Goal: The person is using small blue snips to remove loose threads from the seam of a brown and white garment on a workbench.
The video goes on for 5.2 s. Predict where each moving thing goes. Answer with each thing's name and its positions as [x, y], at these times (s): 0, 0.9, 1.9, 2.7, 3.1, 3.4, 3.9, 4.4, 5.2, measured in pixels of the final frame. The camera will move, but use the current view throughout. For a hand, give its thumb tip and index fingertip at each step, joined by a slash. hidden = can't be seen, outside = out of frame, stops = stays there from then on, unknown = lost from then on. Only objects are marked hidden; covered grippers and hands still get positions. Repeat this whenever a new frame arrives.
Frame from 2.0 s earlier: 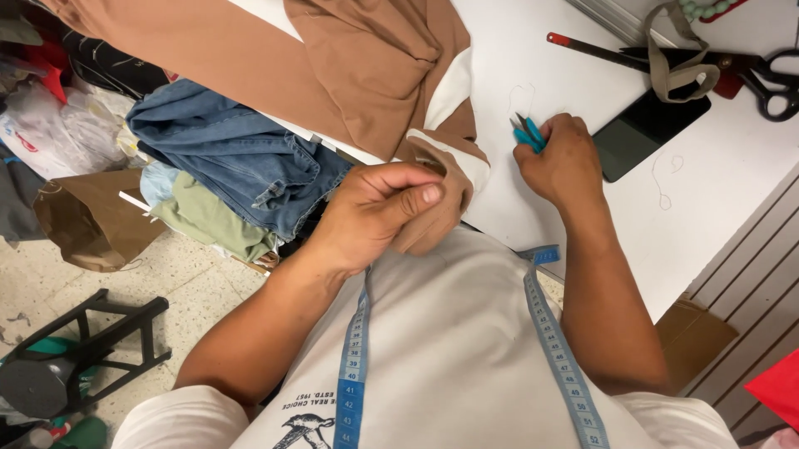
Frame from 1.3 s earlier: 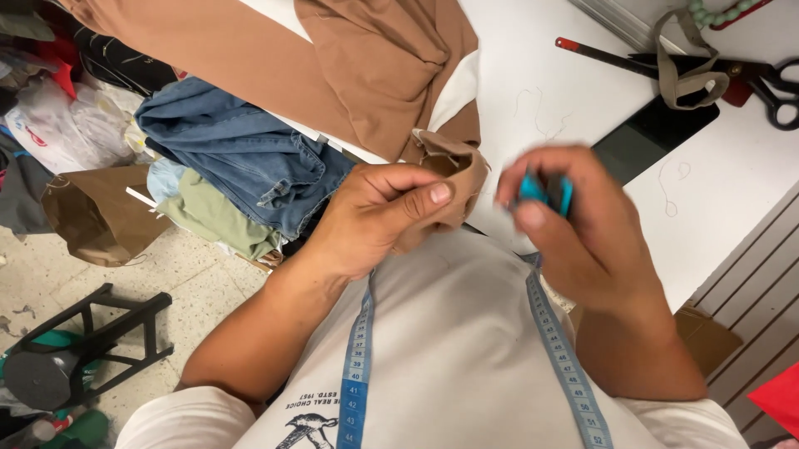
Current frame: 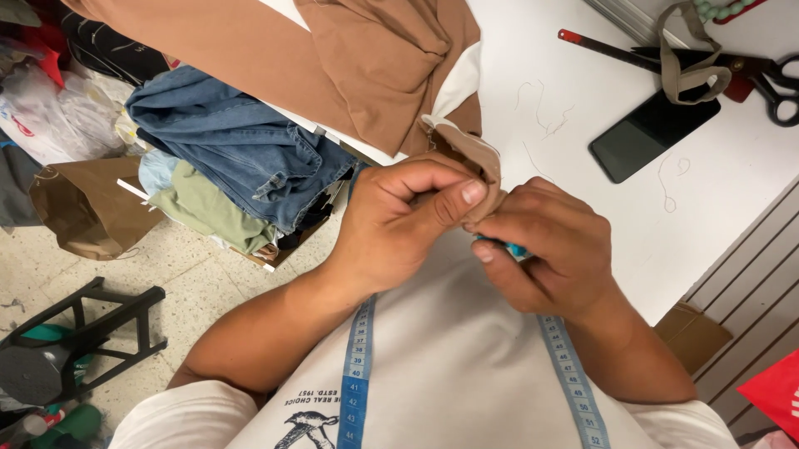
small blue thread snips: [509, 248] [537, 213] hidden [573, 159] [573, 159] [573, 159] [573, 159] [550, 184] [500, 237]
left hand: [478, 190]/[477, 204] [471, 182]/[479, 175] [467, 174]/[467, 180] [463, 186]/[463, 193] [465, 187]/[462, 203] [457, 199]/[440, 214] [457, 246]/[440, 231] [437, 201]/[439, 201] [490, 177]/[484, 209]
right hand: [481, 242]/[475, 226] [489, 189]/[502, 201] [504, 183]/[502, 128] [469, 196]/[476, 191] [481, 213]/[485, 221] [483, 180]/[488, 185] [479, 235]/[498, 227] [493, 169]/[505, 134] [471, 243]/[481, 227]

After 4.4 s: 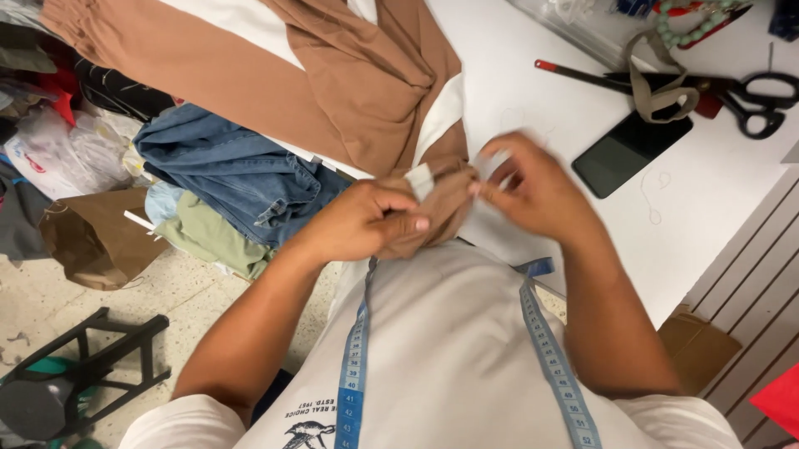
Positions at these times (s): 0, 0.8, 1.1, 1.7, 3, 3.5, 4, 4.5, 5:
small blue thread snips: [526, 202] [479, 253] [479, 249] [483, 243] hidden [491, 259] [491, 263] [488, 260] [486, 253]
left hand: [425, 221]/[428, 221] [466, 198]/[463, 228] [452, 196]/[465, 212] [450, 193]/[465, 212] [452, 194]/[450, 216] [460, 229]/[457, 229] [453, 221]/[457, 226] [450, 215]/[457, 224] [446, 212]/[453, 224]
right hand: [478, 189]/[487, 156] [454, 260]/[463, 244] [467, 248]/[464, 236] [468, 240]/[473, 228] [464, 360]/[466, 343] [483, 256]/[481, 248] [477, 263]/[481, 249] [475, 261]/[478, 242] [472, 253]/[467, 244]

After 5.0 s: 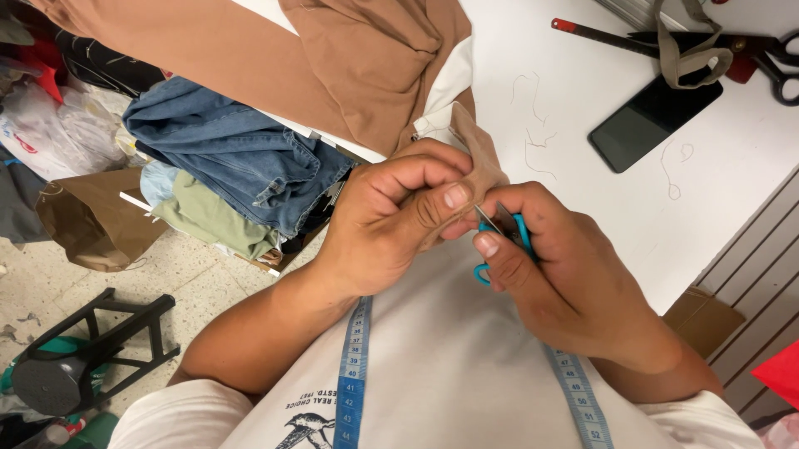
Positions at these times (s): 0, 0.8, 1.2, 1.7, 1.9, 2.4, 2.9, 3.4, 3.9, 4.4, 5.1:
small blue thread snips: [502, 237] [501, 237] [520, 249] [494, 252] [498, 251] [498, 245] [504, 234] [504, 241] [517, 251] [529, 232] [556, 182]
left hand: [458, 192]/[465, 205] [458, 195]/[461, 221] [467, 203]/[463, 214] [459, 194]/[457, 217] [461, 193]/[459, 216] [458, 196]/[460, 217] [461, 187]/[459, 215] [456, 191]/[459, 217] [464, 200]/[452, 216] [472, 206]/[462, 219] [457, 208]/[466, 197]
right hand: [485, 236]/[479, 225] [482, 231]/[487, 229] [509, 235]/[494, 247] [472, 247]/[478, 235] [477, 245]/[482, 235] [474, 243]/[482, 238] [468, 235]/[478, 226] [474, 239]/[473, 225] [466, 252]/[486, 226] [496, 213]/[501, 226] [490, 189]/[511, 172]

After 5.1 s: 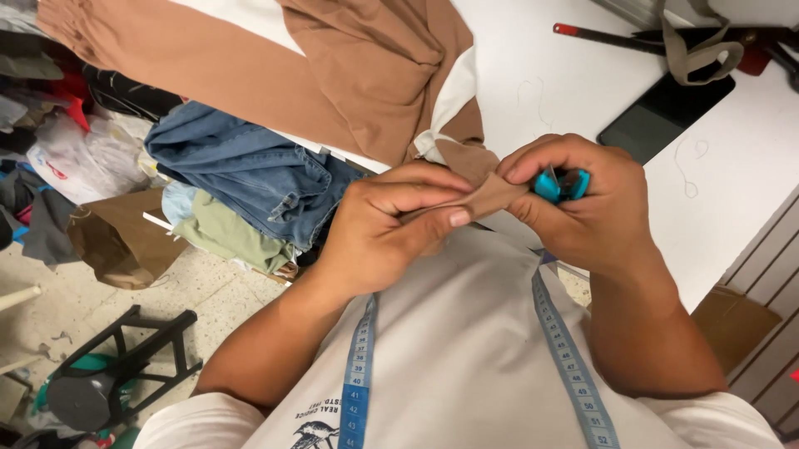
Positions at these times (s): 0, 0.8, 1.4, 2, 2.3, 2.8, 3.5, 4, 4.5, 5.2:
small blue thread snips: [561, 185] [508, 252] [507, 253] [504, 250] [504, 250] [507, 236] [529, 233] [609, 160] [554, 179] [514, 242]
brown and white garment: [366, 77] [377, 69] [384, 71] [385, 79] [386, 81] [389, 80] [389, 79] [383, 71] [381, 63] [390, 71]
left hand: [462, 214]/[471, 203] [459, 208]/[453, 226] [457, 196]/[464, 218] [456, 191]/[457, 216] [458, 191]/[457, 215] [453, 187]/[449, 213] [464, 200]/[456, 217] [438, 179]/[436, 215] [455, 189]/[455, 209] [470, 195]/[479, 215]
right hand: [495, 194]/[514, 177] [485, 258]/[485, 238] [491, 253]/[477, 237] [489, 244]/[474, 234] [490, 243]/[478, 236] [481, 240]/[479, 220] [482, 230]/[502, 218] [574, 140]/[585, 152] [511, 178]/[524, 164] [491, 241]/[488, 233]

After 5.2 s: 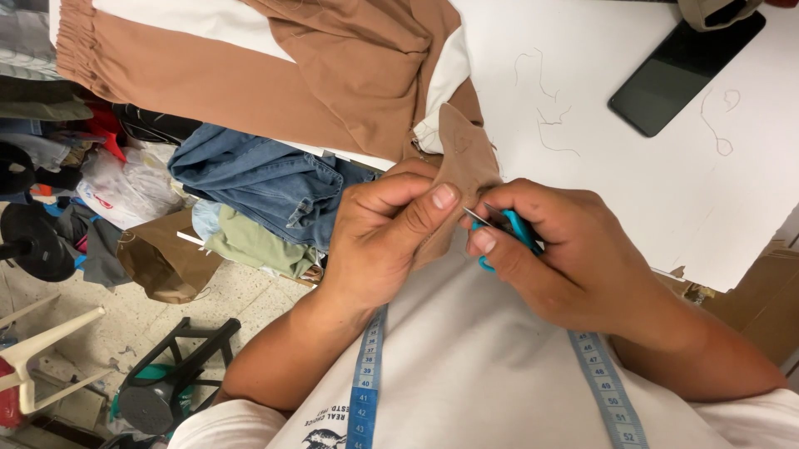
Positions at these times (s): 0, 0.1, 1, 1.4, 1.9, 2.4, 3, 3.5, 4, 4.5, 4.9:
small blue thread snips: [506, 233] [507, 228] [532, 321] [516, 217] [592, 120] [530, 173] [545, 159] [548, 153] [526, 173] [606, 82] [583, 93]
left hand: [452, 190]/[467, 209] [451, 191]/[463, 208] [450, 170]/[452, 194] [457, 178]/[453, 208] [447, 155]/[439, 193] [453, 152]/[440, 191] [459, 156]/[456, 180] [460, 160]/[456, 183] [467, 170]/[462, 188] [465, 185]/[449, 196] [477, 210]/[460, 209]
right hand: [480, 235]/[479, 226] [479, 237]/[481, 219] [489, 341]/[489, 325] [481, 206]/[486, 209] [562, 109]/[563, 113] [498, 165]/[497, 170] [493, 162]/[499, 160] [504, 157]/[519, 168] [490, 175]/[507, 182] [575, 82]/[583, 86] [522, 158]/[498, 135]

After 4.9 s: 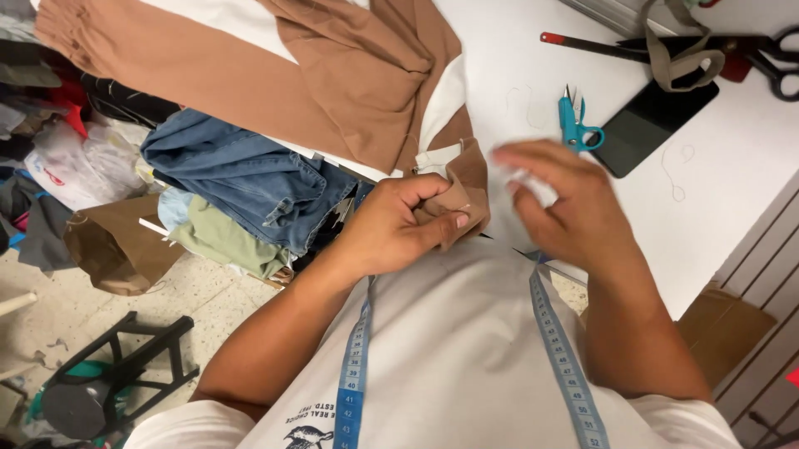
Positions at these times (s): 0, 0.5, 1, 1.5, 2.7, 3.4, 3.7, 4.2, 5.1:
small blue thread snips: [573, 125] [573, 125] [573, 125] [573, 125] [559, 123] [461, 264] [465, 267] [483, 266] [493, 250]
brown and white garment: [357, 86] [358, 87] [351, 87] [348, 82] [343, 85] [321, 94] [325, 102] [330, 109] [343, 101]
left hand: [467, 229]/[450, 226] [457, 225]/[453, 216] [470, 227]/[465, 209] [458, 251]/[458, 206] [437, 215]/[434, 226] [412, 214]/[414, 245] [416, 220]/[417, 252] [429, 228]/[411, 266] [449, 230]/[449, 240]
right hand: [511, 185]/[492, 161] [480, 220]/[481, 221] [490, 187]/[492, 195] [456, 235]/[428, 177] [549, 141]/[580, 123] [461, 261]/[456, 252] [463, 263]/[461, 252] [465, 264]/[472, 249] [474, 246]/[469, 234]

